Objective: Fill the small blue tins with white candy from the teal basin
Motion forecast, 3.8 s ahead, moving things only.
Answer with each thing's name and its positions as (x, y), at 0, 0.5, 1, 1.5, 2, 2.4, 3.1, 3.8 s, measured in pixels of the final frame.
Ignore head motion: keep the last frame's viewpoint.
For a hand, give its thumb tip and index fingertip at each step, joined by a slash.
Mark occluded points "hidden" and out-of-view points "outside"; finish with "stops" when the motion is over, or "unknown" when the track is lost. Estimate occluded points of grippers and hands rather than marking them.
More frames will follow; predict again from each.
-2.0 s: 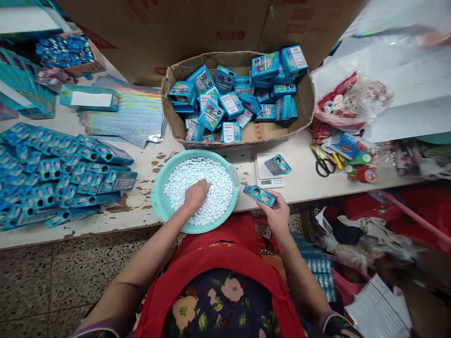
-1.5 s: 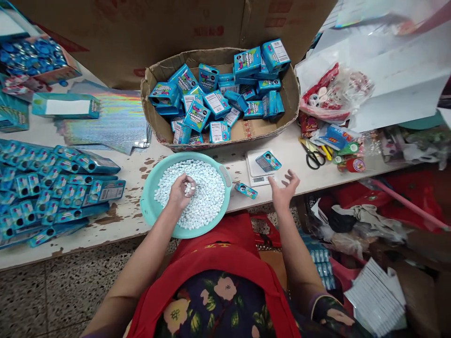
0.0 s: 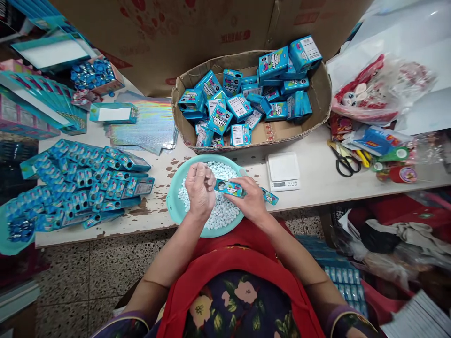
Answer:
small blue candy tin: (269, 196) (269, 196) (269, 196) (269, 196) (266, 195) (268, 197) (241, 194) (220, 203)
small blue candy tin: (229, 188) (290, 168) (288, 169) (289, 167) (212, 153) (154, 169) stops
left hand: (203, 163)/(205, 169) (219, 178)/(218, 174) (220, 172)/(220, 169) (283, 168)/(289, 158) (211, 164)/(198, 148) (155, 173)/(144, 168) (218, 183)/(214, 180) (195, 181)/(197, 188)
right hand: (225, 194)/(227, 182) (288, 169)/(295, 162) (315, 193)/(319, 190) (296, 204)/(296, 198) (266, 205)/(277, 189) (268, 200)/(274, 193) (241, 200)/(246, 188) (216, 209)/(217, 197)

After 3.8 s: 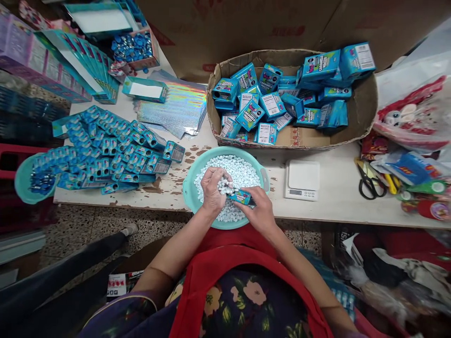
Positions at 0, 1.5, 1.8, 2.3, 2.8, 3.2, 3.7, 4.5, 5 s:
small blue candy tin: (241, 197) (315, 174) (315, 174) (316, 175) (269, 187) (260, 190) (264, 194) (297, 190) (316, 176)
left hand: (224, 170)/(223, 177) (258, 130)/(254, 103) (257, 130)/(254, 102) (247, 145)/(245, 137) (246, 159)/(259, 164) (242, 169)/(247, 173) (250, 172)/(252, 176) (280, 194)/(285, 178) (256, 166)/(258, 161)
right hand: (235, 202)/(239, 190) (337, 188)/(349, 184) (350, 208)/(352, 203) (318, 180)/(335, 173) (266, 194)/(270, 182) (256, 197)/(262, 185) (261, 201)/(266, 189) (294, 194)/(303, 186) (324, 188)/(340, 184)

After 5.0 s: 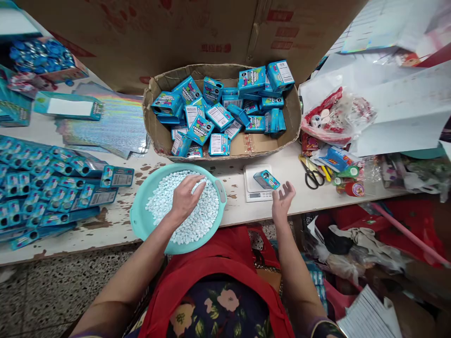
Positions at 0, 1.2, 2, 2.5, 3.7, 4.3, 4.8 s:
small blue candy tin: (267, 179) (269, 180) (125, 169) (122, 176) stops
small blue candy tin: (200, 130) (261, 208) (272, 206) (226, 211) (210, 207) (205, 209) (204, 207)
left hand: (204, 183)/(207, 177) (261, 189)/(269, 178) (125, 176)/(109, 170) (205, 221)/(204, 190) (171, 196)/(177, 198) (163, 197)/(165, 202) (164, 198)/(166, 207)
right hand: (273, 190)/(287, 183) (257, 213)/(263, 205) (280, 202)/(269, 195) unknown

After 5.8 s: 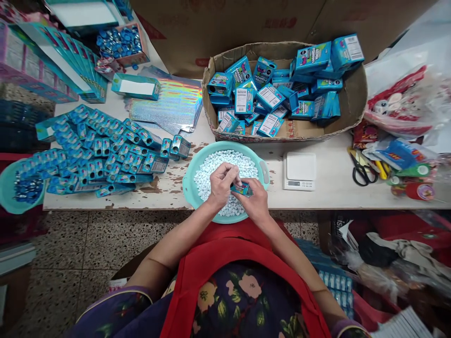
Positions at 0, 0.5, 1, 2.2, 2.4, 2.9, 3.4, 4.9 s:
small blue candy tin: (240, 188) (253, 183) (245, 184) (242, 181) (241, 180) (238, 178) (243, 179) (265, 173)
left hand: (234, 166)/(234, 173) (245, 175)/(243, 170) (228, 165)/(226, 169) (231, 154)/(229, 162) (232, 153)/(229, 161) (218, 148)/(217, 158) (212, 149)/(210, 159) (234, 154)/(231, 157)
right hand: (233, 191)/(237, 181) (249, 190)/(255, 178) (240, 189)/(244, 179) (236, 185)/(240, 177) (237, 185)/(241, 175) (233, 183)/(238, 173) (237, 184)/(244, 172) (260, 182)/(267, 169)

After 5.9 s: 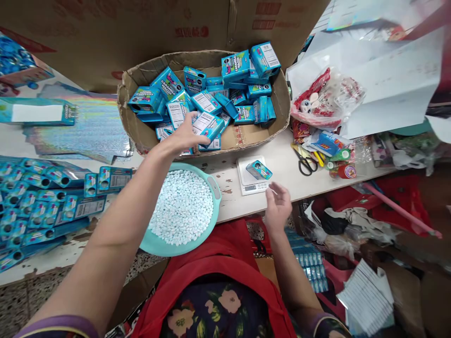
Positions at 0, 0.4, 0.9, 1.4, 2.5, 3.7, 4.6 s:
small blue candy tin: (259, 170) (259, 170) (262, 171) (234, 202) (197, 213) (71, 230) (71, 230)
small blue candy tin: (215, 185) (216, 207) (247, 208) hidden hidden (238, 200) (206, 210)
right hand: (267, 190)/(272, 184) (223, 209)/(228, 195) (245, 212)/(251, 204) (235, 211)/(250, 193) (197, 222)/(202, 207) (234, 205)/(244, 196) (199, 219)/(207, 204)

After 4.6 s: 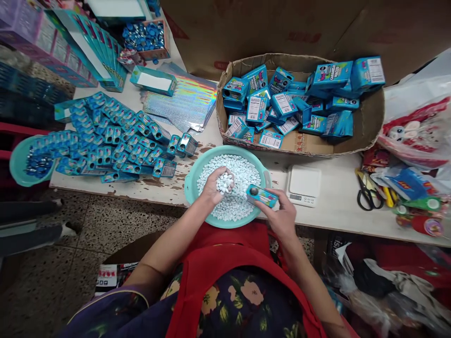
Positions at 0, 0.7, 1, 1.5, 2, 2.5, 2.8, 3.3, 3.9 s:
small blue candy tin: (262, 196) (246, 200) (243, 199) (243, 197) (252, 200) (257, 193) (244, 194) (239, 198) (242, 197)
left hand: (227, 169)/(228, 174) (234, 171)/(233, 177) (234, 171)/(235, 180) (230, 168)/(234, 177) (231, 161)/(232, 164) (237, 181)/(233, 182) (228, 175)/(228, 175) (225, 166)/(226, 176) (231, 168)/(229, 184)
right hand: (258, 201)/(266, 190) (237, 202)/(243, 191) (235, 202)/(242, 190) (236, 201)/(243, 190) (247, 204)/(255, 193) (254, 197)/(262, 187) (238, 198)/(244, 188) (233, 200)/(238, 189) (234, 200)/(240, 189)

